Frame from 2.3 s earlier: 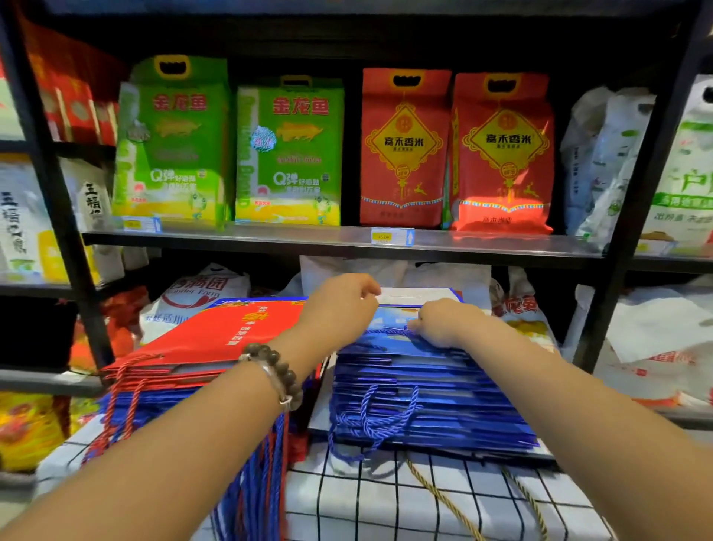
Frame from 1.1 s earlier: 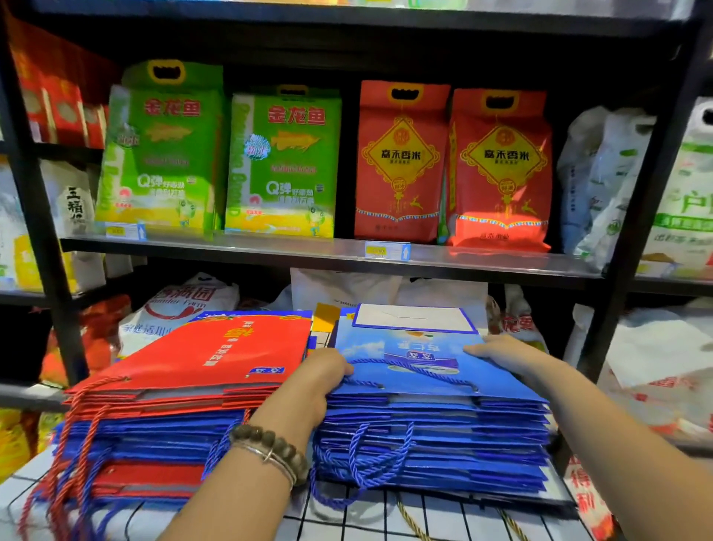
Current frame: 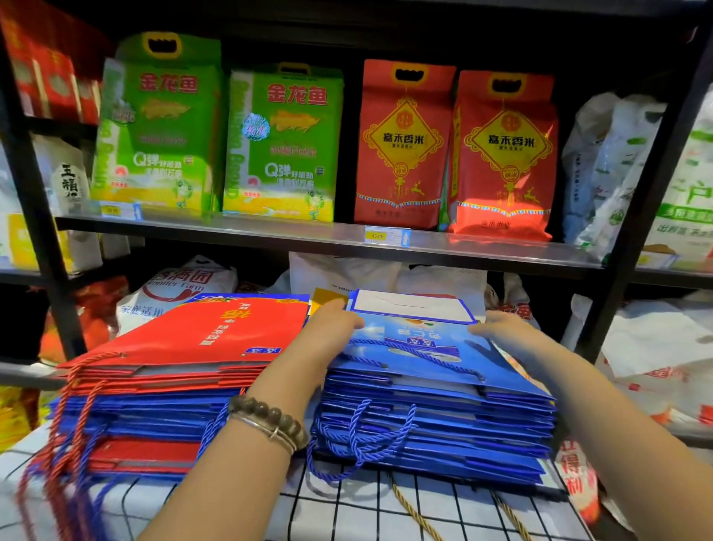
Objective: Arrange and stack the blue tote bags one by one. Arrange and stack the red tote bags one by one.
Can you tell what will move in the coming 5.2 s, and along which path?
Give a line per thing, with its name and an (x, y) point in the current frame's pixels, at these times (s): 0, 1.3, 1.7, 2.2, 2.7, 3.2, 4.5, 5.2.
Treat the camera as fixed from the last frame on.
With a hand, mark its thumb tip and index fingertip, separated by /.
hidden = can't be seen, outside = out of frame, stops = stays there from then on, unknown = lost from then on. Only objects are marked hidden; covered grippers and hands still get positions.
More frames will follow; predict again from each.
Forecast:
red tote bag with gold and white lettering: (212, 330) (212, 330) (212, 330) (212, 330) (212, 330) (192, 353) (200, 346) (200, 350)
left hand: (357, 325)/(365, 321) (211, 348)/(192, 352) (121, 432)/(141, 392) (30, 438)/(7, 417) (22, 456)/(30, 435) (17, 428)/outside (205, 369)/(218, 350) (167, 412)/(205, 410)
right hand: (466, 331)/(470, 329) (268, 362)/(283, 348) (197, 394)/(195, 382) (184, 405)/(183, 376) (145, 431)/(154, 387) (80, 496)/(119, 445) (238, 348)/(225, 353) (217, 370)/(221, 394)

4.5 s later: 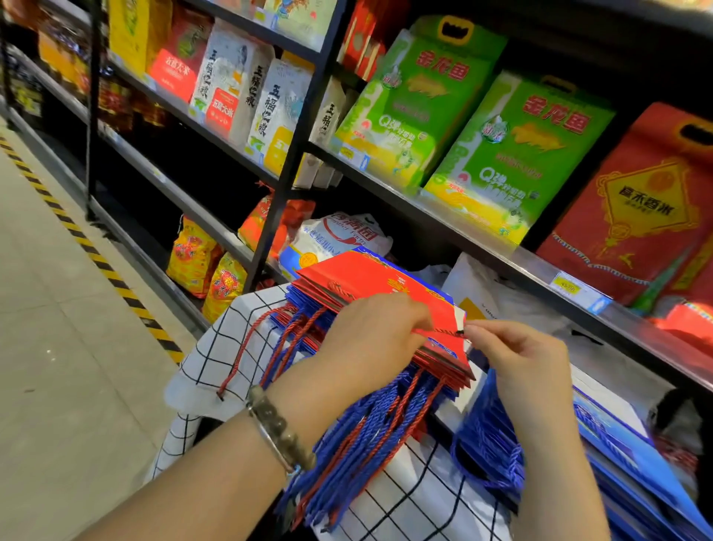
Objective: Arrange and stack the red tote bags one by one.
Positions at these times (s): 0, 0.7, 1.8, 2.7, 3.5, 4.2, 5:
red tote bag with gold and white lettering: (384, 297) (383, 299) (382, 301) (388, 302) (387, 305) (459, 199) (384, 304)
left hand: (426, 326)/(435, 316) (393, 341)/(405, 355) (423, 329)/(409, 330) (433, 350)/(413, 342) (420, 342)/(412, 327) (445, 204)/(445, 208) (409, 342)/(413, 397)
right hand: (461, 326)/(458, 325) (424, 330)/(421, 350) (432, 344)/(432, 375) (409, 379)/(414, 386) (445, 365)/(431, 348) (411, 322)/(445, 282) (452, 302)/(445, 326)

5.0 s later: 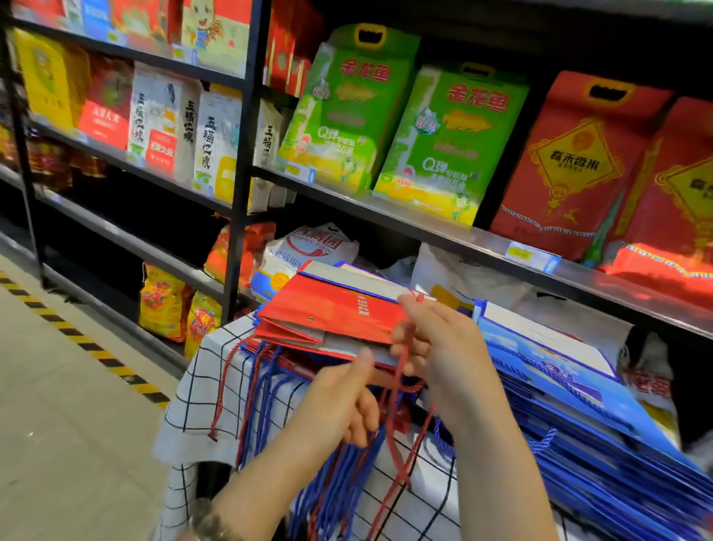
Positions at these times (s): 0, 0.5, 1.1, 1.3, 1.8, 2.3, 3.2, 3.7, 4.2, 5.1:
red tote bag with gold and white lettering: (351, 310) (371, 311) (364, 317) (363, 316) (355, 311) (359, 312) (362, 318) (355, 307) (404, 235) (569, 368)
left hand: (370, 344)/(385, 394) (355, 295)/(363, 314) (307, 341)/(297, 333) (301, 341)/(296, 328) (302, 310)/(285, 323) (293, 321)/(288, 330) (291, 284)/(270, 309) (291, 298)/(294, 302) (329, 220)/(345, 210) (501, 317)/(485, 328)
right hand: (400, 298)/(397, 321) (350, 336)/(344, 357) (310, 321)/(317, 336) (304, 326)/(306, 334) (308, 325)/(312, 340) (316, 321)/(312, 334) (322, 349)/(320, 336) (318, 337)/(323, 329) (481, 264)/(478, 270) (662, 410)/(668, 423)

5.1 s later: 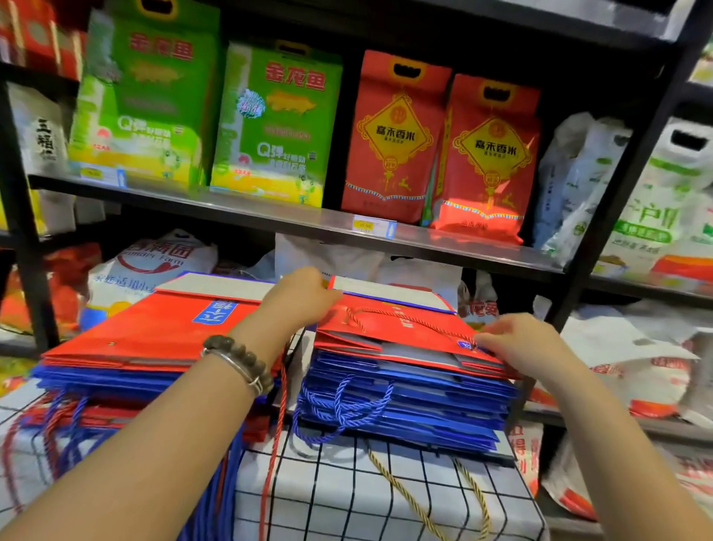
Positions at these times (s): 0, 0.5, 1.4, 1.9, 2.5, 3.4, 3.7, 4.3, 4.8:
red tote bag with gold and white lettering: (399, 321) (392, 334) (380, 322) stops
red tote bag with blue label: (189, 323) (189, 323) (189, 323) (189, 323) (150, 358) (156, 350) (156, 350) (182, 355) (184, 354)
left hand: (339, 291)/(325, 306) (394, 352)/(376, 338) (287, 284)/(306, 270) (169, 373)/(170, 349) (176, 419)/(147, 452) (70, 342)/(76, 335) (86, 356)/(94, 327) (100, 357)/(106, 331) (115, 348)/(116, 358)
right hand: (470, 332)/(476, 340) (409, 348)/(408, 355) (393, 284)/(385, 287) (252, 367)/(249, 353) (190, 305)/(209, 285) (171, 305)/(194, 254) (135, 355)/(132, 352) (112, 376)/(119, 363) (98, 356)/(105, 370)

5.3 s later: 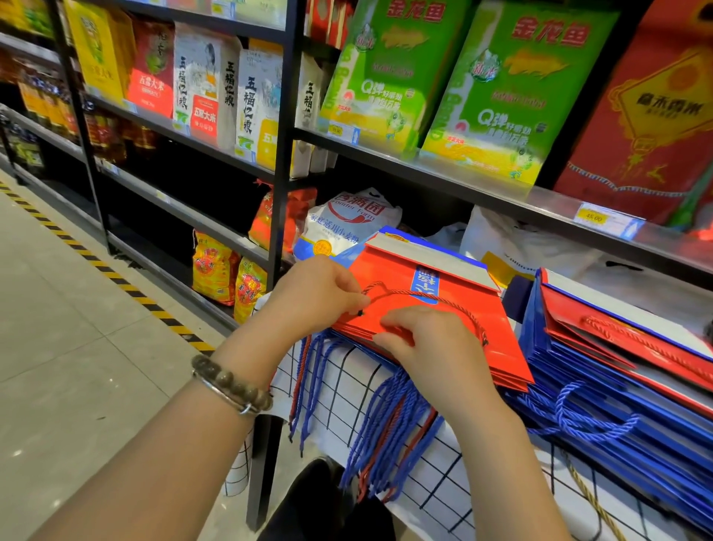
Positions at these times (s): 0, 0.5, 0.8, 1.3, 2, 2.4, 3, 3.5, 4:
red tote bag with blue label: (421, 303) (422, 304) (421, 303) (419, 291) (423, 300) (425, 301) (441, 173) (408, 280) (405, 283)
left hand: (372, 295)/(364, 306) (369, 300)/(372, 299) (374, 297)/(383, 291) (351, 300)/(384, 314) (381, 286)/(348, 309) (346, 254)/(329, 268) (469, 279)/(468, 195) (393, 308)/(405, 296) (394, 312)/(405, 302)
right hand: (370, 329)/(374, 315) (375, 313)/(373, 315) (381, 303)/(376, 309) (388, 293)/(394, 313) (379, 324)/(380, 331) (373, 343)/(376, 316) (531, 197)/(517, 185) (433, 345)/(437, 335) (289, 399)/(286, 390)

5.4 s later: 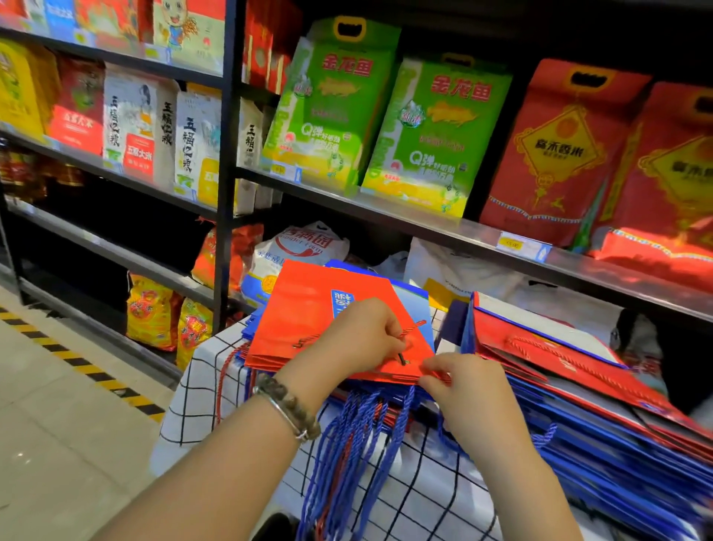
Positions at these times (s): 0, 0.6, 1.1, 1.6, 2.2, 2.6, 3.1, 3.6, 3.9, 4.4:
red tote bag with blue label: (340, 321) (342, 319) (343, 319) (348, 315) (350, 325) (351, 324) (353, 325) (365, 306) (353, 249) (382, 107)
left hand: (402, 344)/(388, 356) (404, 339)/(405, 340) (409, 343)/(413, 340) (423, 342)/(435, 339) (417, 376)/(446, 356) (421, 362)/(445, 347) (432, 375)/(435, 381) (276, 231)/(291, 228) (308, 274)/(290, 237) (303, 56)/(299, 48)
right hand: (422, 367)/(417, 367) (422, 366)/(413, 350) (416, 371)/(409, 358) (431, 347)/(429, 344) (430, 372)/(430, 378) (404, 402)/(413, 416) (396, 394)/(413, 414) (433, 359)/(418, 350) (479, 224)/(467, 220) (458, 221)/(505, 169)

